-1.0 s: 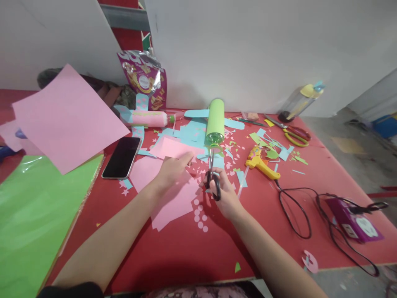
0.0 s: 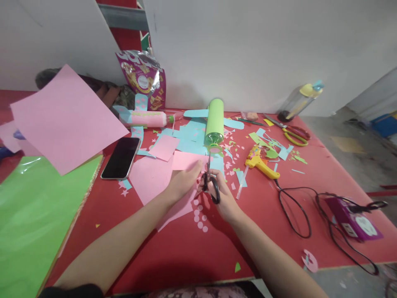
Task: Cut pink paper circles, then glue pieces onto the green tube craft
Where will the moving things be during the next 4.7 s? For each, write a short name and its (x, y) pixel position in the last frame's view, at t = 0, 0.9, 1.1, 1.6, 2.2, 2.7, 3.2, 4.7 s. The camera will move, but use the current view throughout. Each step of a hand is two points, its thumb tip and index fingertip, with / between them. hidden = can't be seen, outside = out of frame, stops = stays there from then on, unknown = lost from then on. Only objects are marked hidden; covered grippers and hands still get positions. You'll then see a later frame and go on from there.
black-handled scissors: (209, 178) (208, 178) (207, 179) (203, 182) (212, 178) (207, 182) (223, 174) (209, 179)
pink paper strip: (189, 162) (181, 155) (180, 153) (177, 151) (187, 164) (194, 180) (210, 167) (210, 148)
right hand: (207, 181)/(206, 174) (203, 183)/(207, 176) (202, 185)/(207, 177) (199, 190)/(203, 181) (200, 188)/(212, 173) (196, 198)/(206, 179) (210, 180)/(222, 170) (203, 181)/(208, 176)

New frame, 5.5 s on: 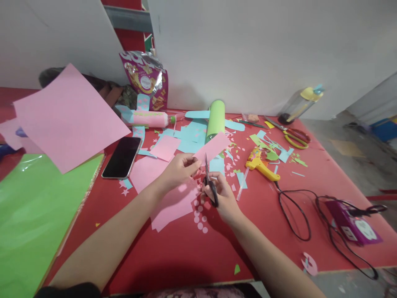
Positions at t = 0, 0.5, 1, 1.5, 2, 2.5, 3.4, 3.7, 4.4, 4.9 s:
black-handled scissors: (208, 180) (203, 182) (201, 187) (201, 188) (200, 192) (199, 196) (213, 177) (219, 178) (220, 178) (211, 183)
pink paper strip: (211, 149) (208, 153) (206, 159) (209, 168) (206, 176) (207, 190) (203, 177) stops
small pink paper circle: hidden hidden hidden hidden hidden hidden (193, 181) (203, 184) (203, 186) (201, 189)
left hand: (202, 163)/(196, 171) (194, 166)/(185, 172) (190, 171)/(178, 177) (189, 176)/(180, 182) (183, 180)/(174, 182) (174, 188)/(168, 186) (195, 184)/(182, 188) (202, 186)/(192, 193) (201, 182)/(195, 188) (197, 190)/(192, 194)
right hand: (203, 186)/(207, 178) (199, 191)/(203, 182) (200, 196)/(201, 187) (200, 197)/(200, 185) (198, 202)/(199, 193) (199, 209)/(201, 197) (213, 178)/(210, 178) (203, 187)/(216, 175) (205, 187)/(218, 174) (199, 195)/(209, 179)

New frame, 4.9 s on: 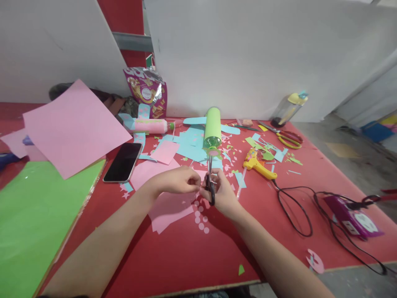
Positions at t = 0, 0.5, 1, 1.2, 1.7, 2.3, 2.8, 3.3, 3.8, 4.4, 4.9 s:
black-handled scissors: (210, 180) (219, 174) (222, 174) (221, 174) (219, 175) (216, 174) (207, 176) stops
small pink paper circle: (201, 187) (205, 181) (207, 181) (207, 181) (206, 181) (204, 175) (201, 158) (204, 160) stops
left hand: (196, 188)/(192, 192) (205, 180)/(199, 185) (207, 181)/(201, 187) (209, 182)/(200, 188) (207, 184)/(198, 191) (204, 172)/(197, 181) (202, 156)/(200, 167) (203, 160)/(200, 170) stops
right hand: (199, 192)/(208, 177) (205, 183)/(216, 170) (207, 181)/(220, 169) (206, 183)/(218, 170) (204, 185)/(217, 170) (203, 182)/(213, 171) (209, 182)/(204, 175) (210, 180)/(204, 174) stops

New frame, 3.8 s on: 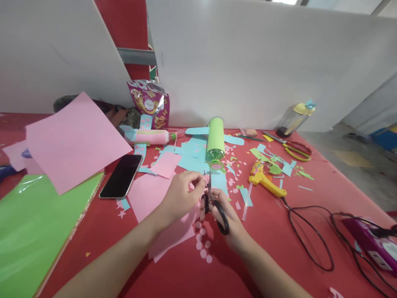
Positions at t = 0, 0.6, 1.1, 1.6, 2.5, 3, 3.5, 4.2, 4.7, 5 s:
left hand: (205, 179)/(201, 192) (204, 179)/(202, 192) (206, 179)/(202, 193) (208, 179)/(204, 193) (208, 181)/(205, 197) (208, 181)/(205, 197) (207, 181)/(204, 195) (206, 181)/(201, 194) (202, 180)/(195, 192) (199, 181)/(188, 191)
right hand: (214, 206)/(206, 195) (212, 204)/(206, 196) (215, 204)/(206, 195) (215, 204)/(206, 197) (215, 206)/(208, 197) (214, 205)/(208, 198) (213, 205)/(209, 201) (211, 206)/(206, 198) (203, 211)/(205, 200) (202, 211)/(203, 203)

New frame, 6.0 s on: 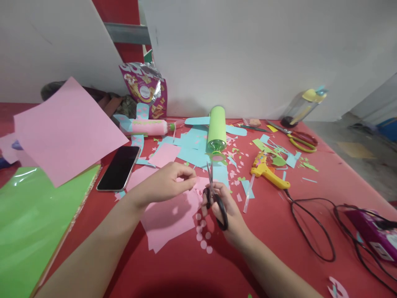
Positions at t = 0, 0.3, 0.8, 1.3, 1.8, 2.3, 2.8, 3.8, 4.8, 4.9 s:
black-handled scissors: (212, 192) (218, 190) (218, 191) (227, 189) (225, 189) (218, 189) (209, 191) stops
small pink paper circle: (195, 181) (201, 189) (203, 203) (211, 194) (210, 194) (206, 177) (204, 171) stops
left hand: (197, 179)/(184, 188) (199, 189)/(187, 196) (204, 204)/(191, 211) (213, 195)/(203, 206) (212, 194)/(205, 204) (206, 177)/(201, 188) (204, 169)/(199, 181) (206, 171)/(200, 183) (209, 171)/(202, 185) (209, 170)/(202, 184)
right hand: (207, 203)/(207, 190) (204, 204)/(214, 188) (201, 207)/(215, 189) (212, 192)/(226, 182) (210, 192)/(224, 183) (207, 195)/(215, 184) (211, 205)/(206, 185) (219, 203)/(209, 184) stops

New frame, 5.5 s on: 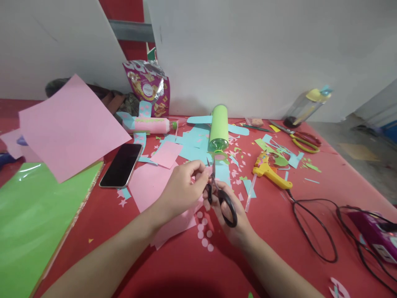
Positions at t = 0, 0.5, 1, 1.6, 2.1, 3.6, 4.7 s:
black-handled scissors: (214, 187) (213, 188) (212, 190) (210, 190) (207, 191) (223, 187) (226, 186)
small pink paper circle: (209, 171) (208, 171) (207, 172) (204, 173) (201, 174) (207, 195) (210, 196)
left hand: (210, 169)/(204, 182) (207, 171)/(203, 182) (207, 170)/(203, 182) (203, 172)/(199, 183) (200, 173)/(197, 183) (201, 198)/(193, 207) (205, 192)/(201, 202)
right hand: (221, 202)/(211, 184) (222, 203)/(210, 186) (214, 202)/(207, 189) (209, 205)/(205, 190) (211, 210)/(204, 192) (208, 201)/(219, 182) (209, 198)/(223, 180)

